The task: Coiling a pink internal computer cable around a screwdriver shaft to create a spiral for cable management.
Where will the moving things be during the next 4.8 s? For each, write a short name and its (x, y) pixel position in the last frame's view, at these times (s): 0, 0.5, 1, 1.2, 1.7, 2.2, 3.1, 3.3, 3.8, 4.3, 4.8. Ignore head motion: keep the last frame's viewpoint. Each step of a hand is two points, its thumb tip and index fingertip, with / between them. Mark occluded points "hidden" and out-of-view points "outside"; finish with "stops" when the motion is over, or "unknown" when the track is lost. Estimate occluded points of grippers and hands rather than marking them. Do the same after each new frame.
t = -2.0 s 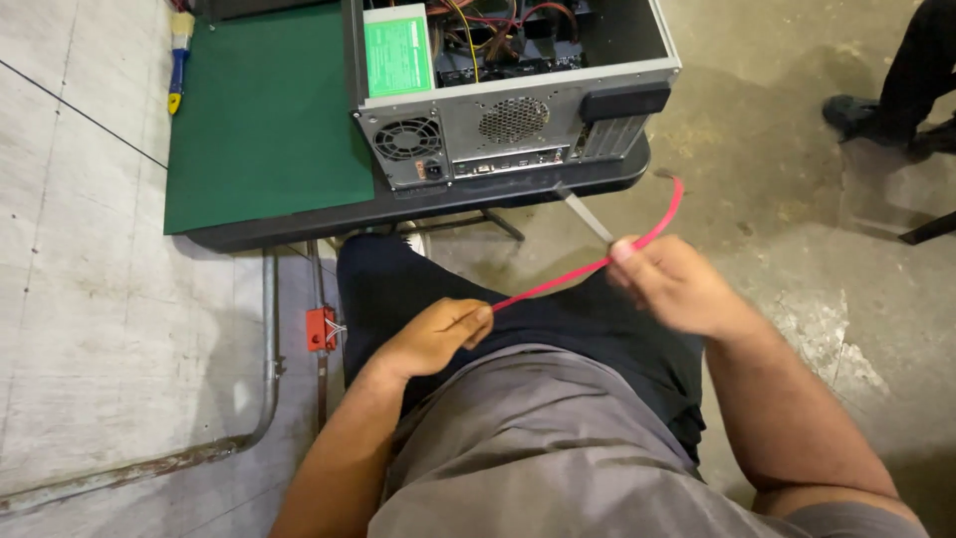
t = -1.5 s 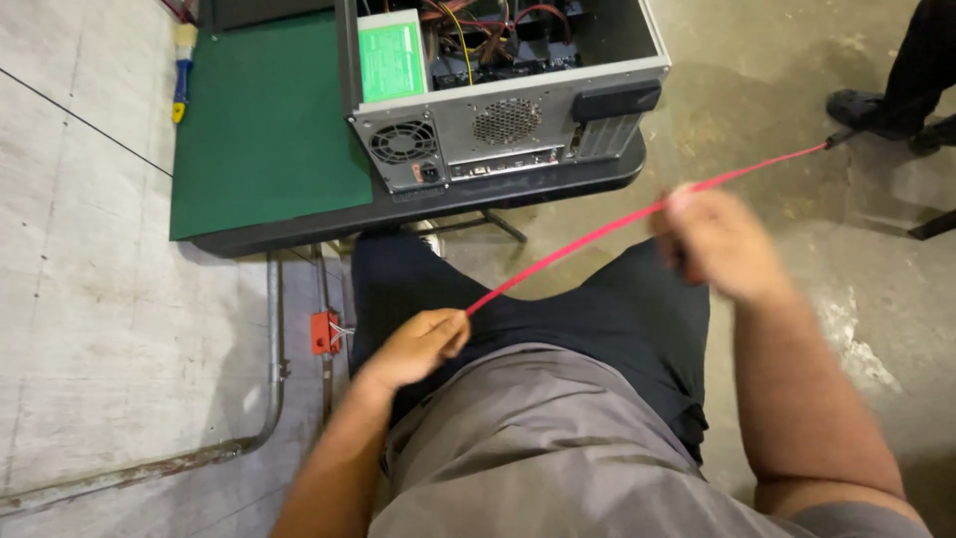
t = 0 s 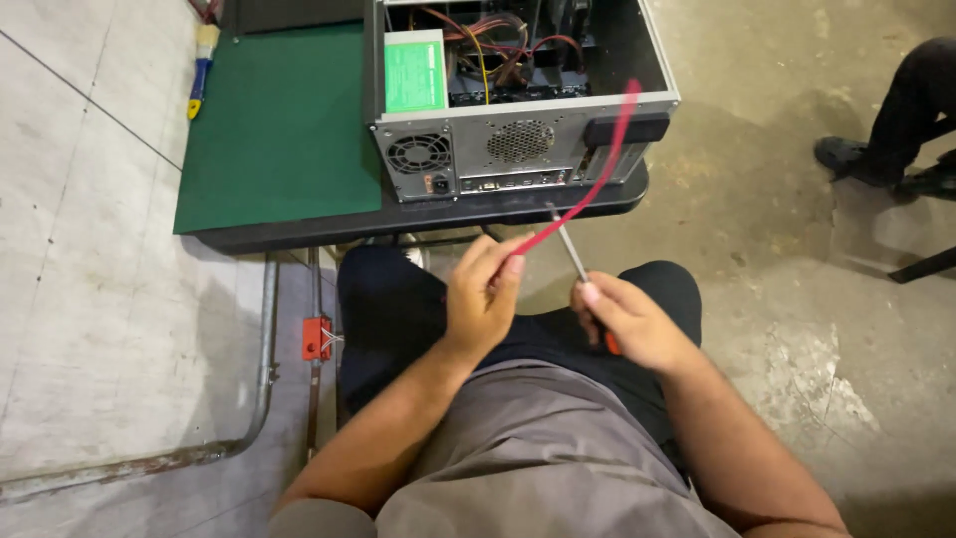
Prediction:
pink SATA cable: (556, 226) (582, 262) (569, 283) (557, 291) (559, 291) (545, 286) (434, 146) (355, 78) (191, 12) (224, 80) (289, 68)
screwdriver with orange and black handle: (589, 287) (555, 285) (592, 263) (639, 241) (571, 280) (642, 203) (583, 288) stops
left hand: (516, 260)/(533, 235) (546, 294)/(546, 306) (535, 299)/(538, 312) (515, 312)/(518, 327) (529, 309)/(540, 327) (510, 314)/(515, 330) (444, 165)/(447, 140) (368, 96)/(356, 60) (204, 3)/outside (185, 18)/(241, 4) (243, 75)/(250, 37)
right hand: (584, 288)/(573, 312) (550, 280)/(574, 314) (594, 264)/(611, 309) (642, 229)/(656, 285) (565, 288)/(586, 311) (645, 196)/(648, 252) (578, 281)/(575, 303) (589, 279)/(590, 304) (582, 280)/(585, 305) stops

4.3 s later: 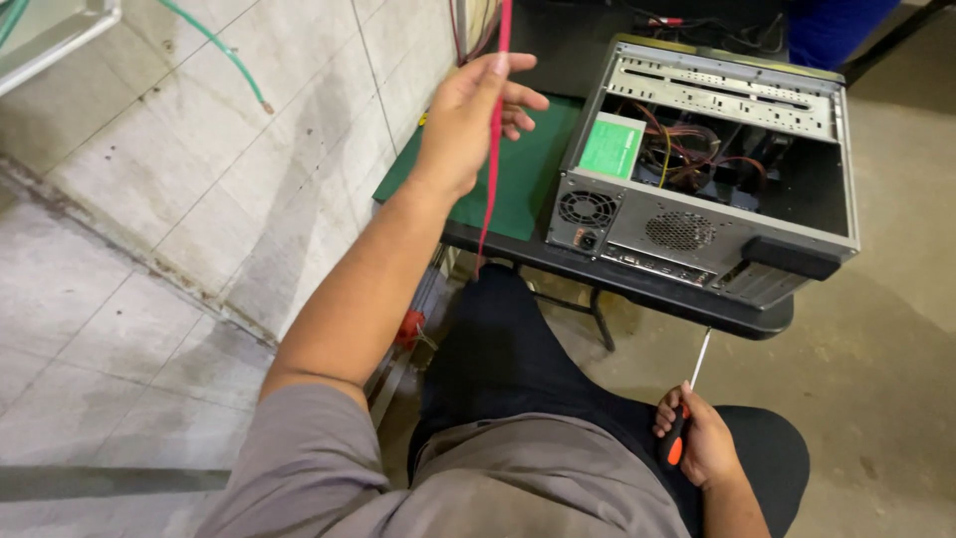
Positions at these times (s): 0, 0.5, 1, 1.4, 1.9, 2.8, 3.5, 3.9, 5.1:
pink SATA cable: (497, 105) (542, 111) (517, 123) (632, 248) (672, 402) (649, 414) (640, 424) (554, 396) (529, 365)
screwdriver with orange and black handle: (689, 395) (685, 399) (685, 400) (675, 397) (764, 359) (768, 369) (737, 370) (685, 375) (681, 407)
left hand: (501, 61)/(533, 62) (511, 105)/(528, 84) (525, 134)/(537, 110) (611, 295)/(636, 283) (660, 421)/(668, 408) (638, 421)/(621, 438) (640, 427)/(629, 433) (656, 395)/(668, 383) (635, 327)/(662, 341)
right hand: (683, 382)/(675, 407) (679, 382)/(672, 408) (679, 383)/(672, 409) (669, 391)/(652, 415) (782, 360)/(743, 319) (770, 373)/(748, 384) (739, 370)/(730, 368) (683, 376)/(671, 369) (680, 407)/(670, 421)

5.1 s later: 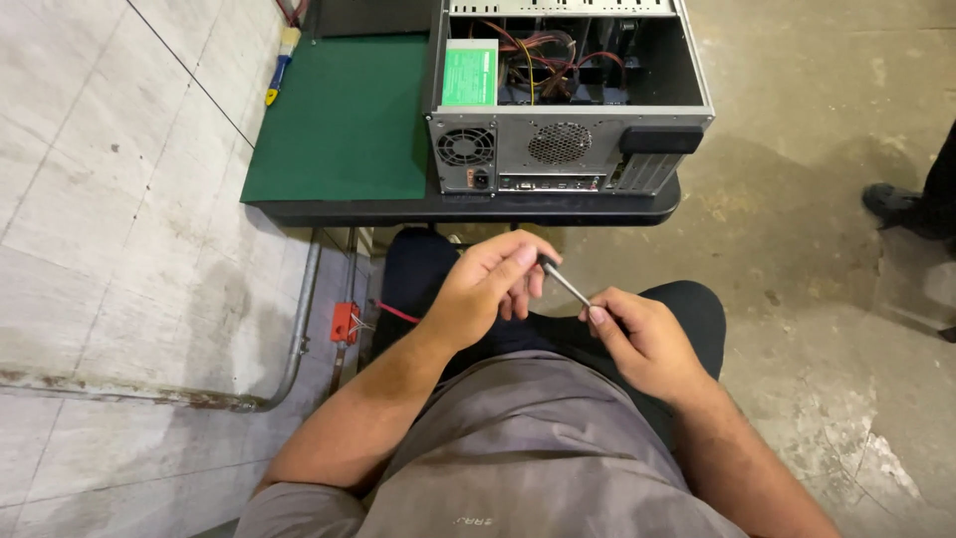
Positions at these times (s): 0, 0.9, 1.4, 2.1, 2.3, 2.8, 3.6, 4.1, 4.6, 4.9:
pink SATA cable: (441, 321) (451, 305) (453, 293) (443, 304) (439, 305) (433, 318) (420, 327) (422, 332) (428, 348) (429, 349)
screwdriver with orange and black handle: (595, 309) (600, 303) (604, 302) (604, 302) (603, 303) (604, 300) (596, 304) (585, 315) (570, 320) (562, 318)
left hand: (528, 249)/(558, 254) (549, 298)/(560, 286) (546, 300)/(552, 293) (527, 301)/(545, 269) (528, 305)/(546, 269) (528, 308)/(542, 279) (525, 318)/(531, 296) (524, 306)/(533, 285) (525, 282)/(552, 282) (533, 289)/(547, 286)
right hand: (593, 309)/(588, 325) (592, 309)/(593, 301) (597, 306)/(601, 299) (596, 305)/(602, 299) (594, 305)/(601, 299) (595, 303)/(603, 296) (586, 306)/(593, 302) (579, 317)/(576, 324) (565, 319)/(571, 338) (553, 320)/(556, 294)

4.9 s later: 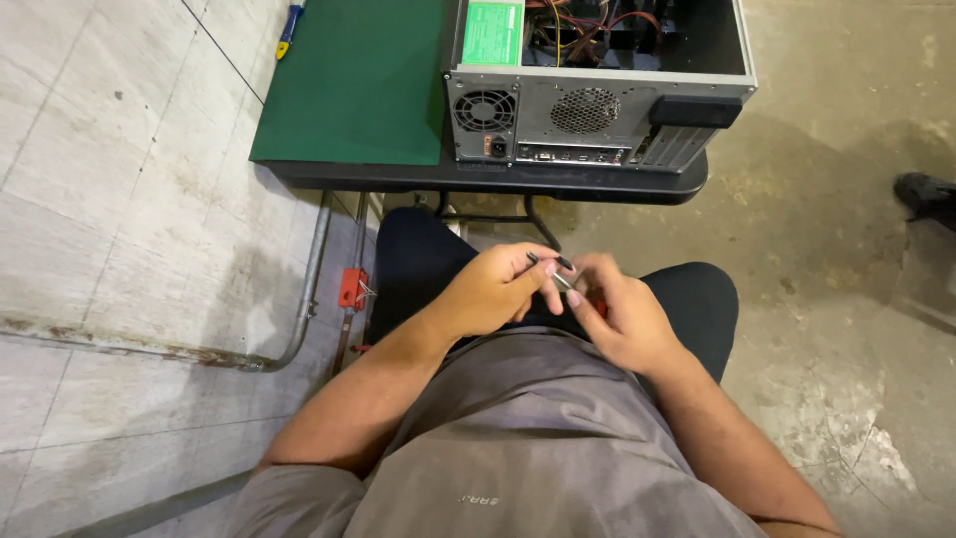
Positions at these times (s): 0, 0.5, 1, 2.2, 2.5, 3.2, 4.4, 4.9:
pink SATA cable: (441, 321) (451, 322) (439, 317) (446, 328) (449, 321) (449, 336) (481, 317) (514, 316)
screwdriver with orange and black handle: (580, 296) (589, 320) (591, 288) (560, 282) (561, 283) (563, 294) (575, 241) (594, 226)
left hand: (552, 265)/(566, 262) (571, 277)/(584, 288) (519, 236)/(541, 241) (545, 272)/(557, 264) (552, 280)/(554, 274) (559, 295)/(555, 292) (555, 252)/(568, 240) (575, 251)/(583, 249)
right hand: (570, 298)/(574, 272) (589, 252)/(572, 277) (576, 294)/(580, 294) (557, 279)/(559, 256) (559, 279)/(554, 267) (561, 297)/(552, 273) (579, 251)/(573, 231) (604, 240)/(594, 217)

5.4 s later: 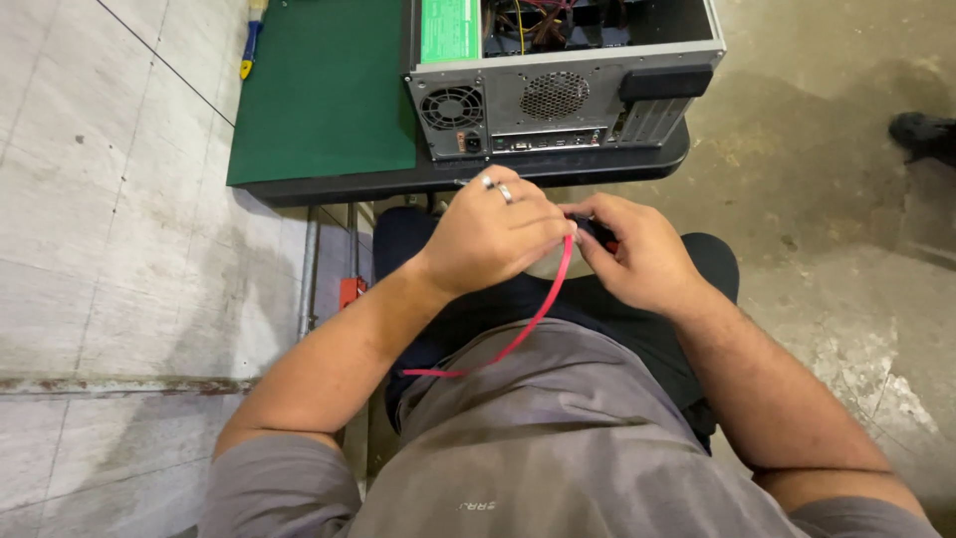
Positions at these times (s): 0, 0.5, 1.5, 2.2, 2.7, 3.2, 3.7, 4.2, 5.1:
pink SATA cable: (530, 327) (501, 311) (555, 130) (615, 139) (631, 138) (607, 124) (624, 110) (602, 126) (614, 122)
screwdriver with orange and black handle: (571, 223) (552, 260) (571, 246) (565, 263) (567, 275) (583, 270) (599, 267) (601, 275) (606, 267)
left hand: (571, 231)/(571, 229) (559, 220)/(548, 218) (565, 153)/(565, 180) (605, 187)/(594, 185) (618, 201)/(605, 204) (605, 178)/(581, 189) (565, 241)/(562, 214) (605, 288)/(609, 252) (608, 283)/(613, 253)
right hand: (571, 232)/(565, 213) (548, 271)/(555, 260) (582, 264)/(597, 229) (576, 283)/(582, 239) (584, 280)/(570, 249) (597, 282)/(586, 272) (612, 273)/(604, 261) (616, 278)/(611, 256) (623, 285)/(623, 265)

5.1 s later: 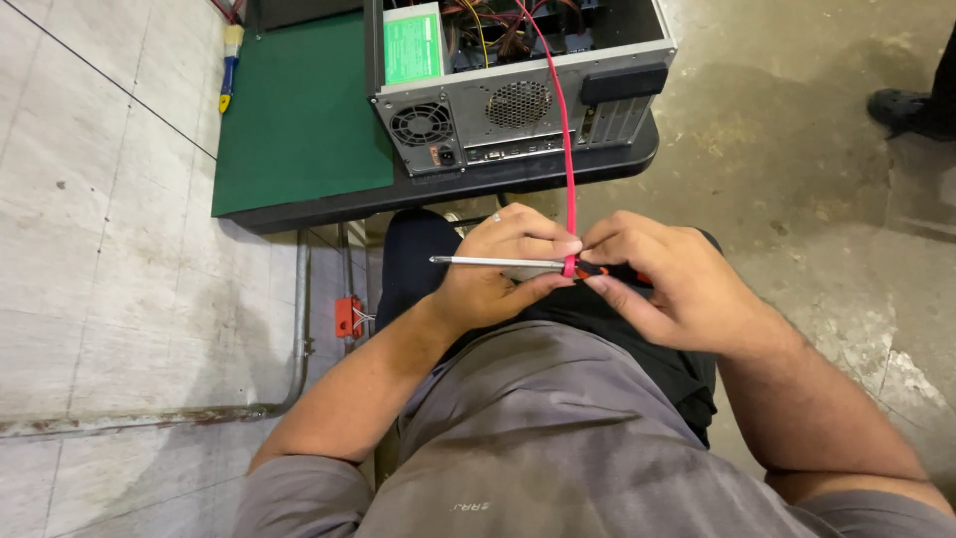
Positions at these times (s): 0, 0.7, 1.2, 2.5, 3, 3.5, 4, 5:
pink SATA cable: (565, 127) (549, 127) (470, 210) (593, 274) (604, 320) (517, 194) (549, 171) (643, 299)
screwdriver with orange and black handle: (572, 266) (587, 269) (578, 259) (596, 215) (603, 225) (592, 271) (614, 227) (657, 188)
left hand: (574, 281)/(577, 252) (589, 280)/(589, 253) (581, 271)/(574, 284) (605, 294)/(591, 289) (566, 208)/(609, 188) (560, 193)/(591, 200) (598, 255)/(605, 244) (648, 338)/(644, 344)
right hand: (589, 282)/(588, 263) (602, 286)/(598, 247) (597, 274)/(597, 243) (606, 239)/(623, 221) (626, 249)/(638, 228) (612, 284)/(623, 265) (636, 250)/(653, 223) (675, 208)/(701, 184)

